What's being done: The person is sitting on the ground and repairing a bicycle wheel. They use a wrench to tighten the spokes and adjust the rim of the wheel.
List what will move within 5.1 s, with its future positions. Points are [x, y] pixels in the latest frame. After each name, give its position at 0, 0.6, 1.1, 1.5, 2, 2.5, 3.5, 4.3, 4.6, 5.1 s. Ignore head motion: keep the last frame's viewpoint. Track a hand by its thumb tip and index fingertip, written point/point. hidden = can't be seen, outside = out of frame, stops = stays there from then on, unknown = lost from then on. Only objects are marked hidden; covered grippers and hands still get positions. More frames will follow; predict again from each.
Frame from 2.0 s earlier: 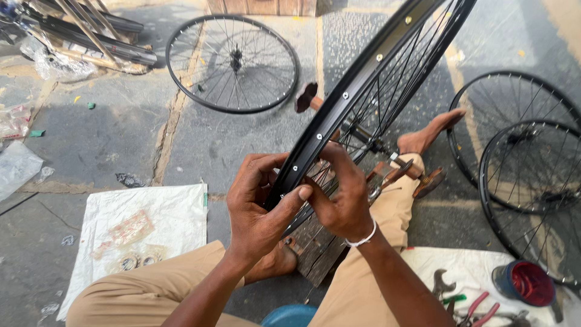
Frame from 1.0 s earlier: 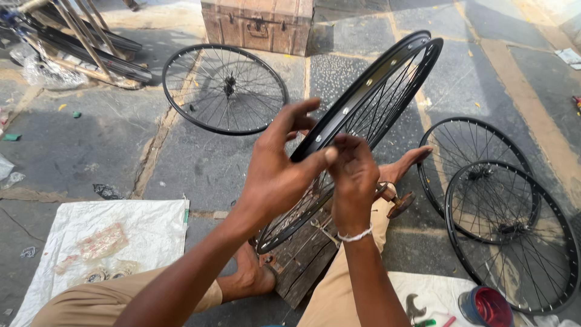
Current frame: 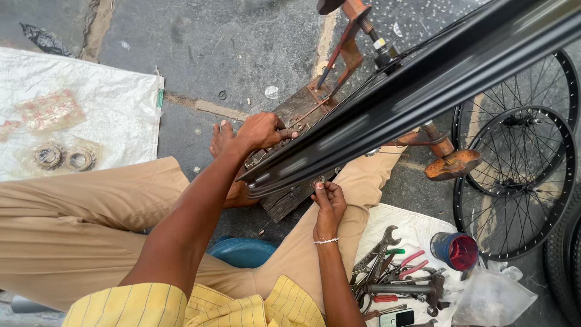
black spoked bicycle wheel: [404, 91] [403, 89] [403, 89] [398, 92] [397, 93] [398, 90] [402, 90] [377, 75] [394, 79] [395, 86]
small round metal spoke wrench: [320, 181] [321, 185] [321, 184] [301, 191] [264, 204] [263, 212] [260, 238] [271, 188] [267, 232] [247, 235]
left hand: [296, 134]/[279, 133] [296, 137]/[277, 137] [296, 136]/[277, 139] [297, 137]/[279, 138] [296, 136]/[277, 138] [293, 135]/[279, 134] [253, 132]/[238, 121] [255, 133]/[239, 120] [256, 134]/[240, 121] [260, 136]/[243, 122]
right hand: [318, 184]/[319, 184] [317, 185]/[318, 184] [318, 184]/[318, 184] [274, 201]/[282, 194] [252, 186]/[259, 179] [262, 182]/[267, 180] [247, 209]/[271, 235] [267, 176]/[277, 184] [248, 209]/[270, 225] [232, 204]/[254, 223]

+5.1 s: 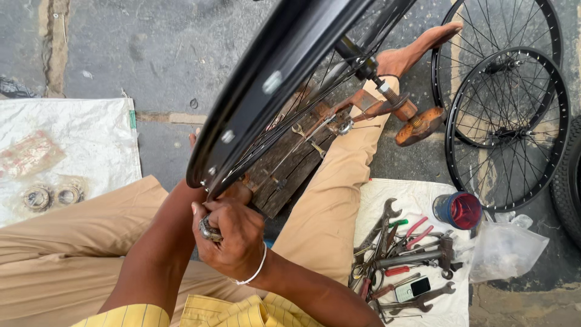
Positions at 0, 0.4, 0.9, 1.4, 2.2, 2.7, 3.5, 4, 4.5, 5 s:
black spoked bicycle wheel: [327, 50] [331, 44] [327, 45] [329, 42] [426, 87] [491, 130] [493, 139] [339, 56] [359, 68] [370, 69]
small round metal spoke wrench: [210, 230] [216, 220] [240, 189] [240, 193] [299, 183] [351, 175] [372, 162] [338, 176] [292, 182] hidden
left hand: [234, 134]/[212, 123] [235, 135]/[212, 124] [219, 124]/[204, 125] [228, 127]/[214, 116] [255, 185]/[255, 160] [322, 190]/[319, 164] [399, 160]/[376, 121] [211, 152]/[219, 145] [262, 137]/[250, 136] [266, 139]/[253, 141]
right hand: [191, 203]/[214, 217] [205, 195]/[226, 214] [234, 177]/[245, 183] [233, 181]/[245, 188] [289, 219]/[297, 171] [332, 182]/[373, 159] [360, 166]/[387, 140] [337, 181]/[342, 180] [291, 185]/[292, 186] [292, 186]/[292, 182]

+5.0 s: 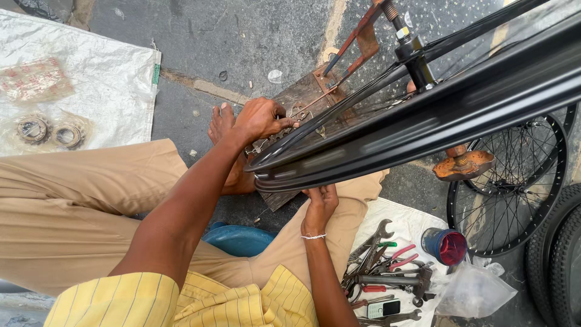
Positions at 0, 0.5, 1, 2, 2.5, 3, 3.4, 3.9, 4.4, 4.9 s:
black spoked bicycle wheel: [422, 86] [421, 84] [423, 84] [418, 74] [416, 68] [421, 71] [420, 75] [469, 105] [413, 78] [414, 82]
left hand: [297, 127]/[281, 124] [298, 126]/[281, 124] [298, 127]/[281, 125] [237, 145]/[242, 147] [251, 167]/[256, 162] [268, 175]/[264, 144] [267, 175]/[263, 150] [369, 196]/[347, 122] [266, 182]/[264, 157] [261, 191]/[255, 167]
right hand: [312, 180]/[312, 176] [312, 179]/[313, 176] [311, 178]/[313, 177] [309, 153]/[311, 148] [307, 151]/[313, 151] [309, 150]/[312, 149] [309, 150]/[313, 148] [307, 152]/[314, 142] [304, 151]/[309, 145] [304, 155]/[310, 148]

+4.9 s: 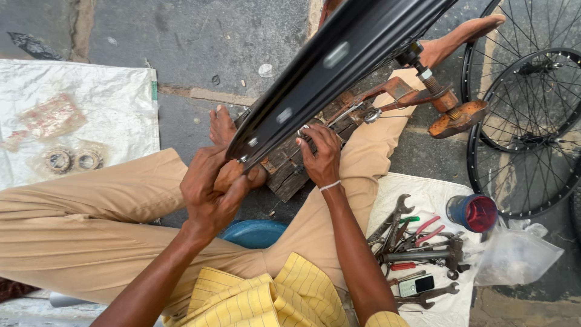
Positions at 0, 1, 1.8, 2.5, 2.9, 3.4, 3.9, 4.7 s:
black spoked bicycle wheel: [379, 36] [568, 46] [562, 65] outside [540, 109] [367, 40] [313, 59] [286, 74]
small round metal spoke wrench: [303, 132] [384, 139] hidden hidden [491, 84] [342, 163] [310, 129] [308, 127]
left hand: [250, 170]/[239, 147] [380, 170]/[379, 93] [401, 164]/[415, 66] [499, 147]/outside outside [245, 115]/[241, 111] [249, 148]/[251, 153] [262, 153]/[262, 158]
right hand: [299, 138]/[304, 130] [378, 137]/[378, 69] [369, 148]/[413, 106] [455, 77]/outside [464, 97]/[489, 89] [343, 163]/[342, 162] [305, 135]/[311, 129] [302, 135]/[307, 129]

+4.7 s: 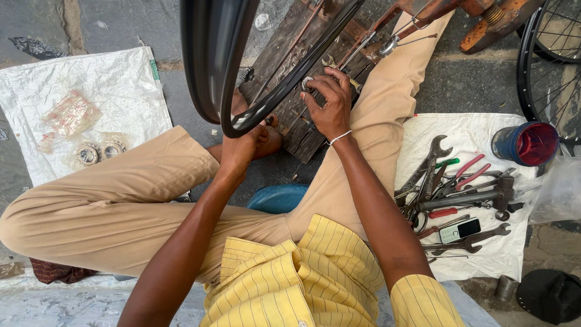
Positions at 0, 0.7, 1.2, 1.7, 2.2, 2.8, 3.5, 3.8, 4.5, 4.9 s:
black spoked bicycle wheel: [268, 27] [272, 27] [274, 25] [278, 3] [262, 31] [270, 21] outside outside outside hidden
small round metal spoke wrench: [308, 84] [308, 85] [309, 87] [311, 85] [308, 83] [308, 89] hidden hidden hidden outside
left hand: [262, 122]/[265, 128] [273, 120]/[256, 100] [264, 117]/[256, 104] [289, 4]/outside [266, 122]/[253, 107] [248, 137]/[231, 116] [298, 139]/[252, 66] [296, 136]/[254, 49] [343, 99]/outside [344, 54]/outside
right hand: [303, 94]/[308, 86] [304, 95]/[309, 87] [303, 96]/[308, 87] [307, 95]/[312, 86] [306, 96]/[310, 87] [302, 100]/[309, 90] [295, 110]/[246, 27] [286, 76]/[275, 20] [330, 59]/outside [482, 24]/[501, 13]

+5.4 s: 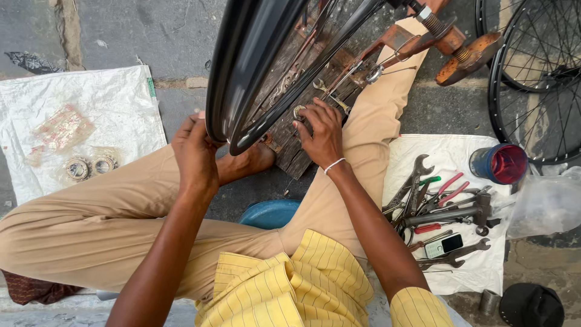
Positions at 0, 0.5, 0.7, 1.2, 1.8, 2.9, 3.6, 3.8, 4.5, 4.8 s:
black spoked bicycle wheel: [304, 32] [239, 80] [240, 81] [242, 78] [248, 78] [247, 74] [289, 57] [341, 23] outside outside
small round metal spoke wrench: [300, 113] [297, 111] [299, 110] [300, 108] [301, 111] [301, 112] [303, 111] [283, 129] [305, 129] [328, 129]
left hand: [204, 116]/[211, 120] [248, 141]/[256, 143] [247, 144]/[255, 145] [267, 141]/[254, 126] [269, 140]/[264, 131] [267, 146]/[253, 129] [236, 170]/[201, 135] [264, 167]/[220, 121] [305, 179]/[269, 101] [312, 180]/[276, 73]
right hand: [297, 122]/[301, 113] [293, 118]/[298, 110] [295, 118]/[300, 110] [295, 117]/[300, 109] [297, 119]/[301, 113] [297, 121]/[301, 115] [296, 119]/[303, 110] [284, 145]/[296, 132] [280, 135]/[334, 72] [292, 155]/[333, 89]

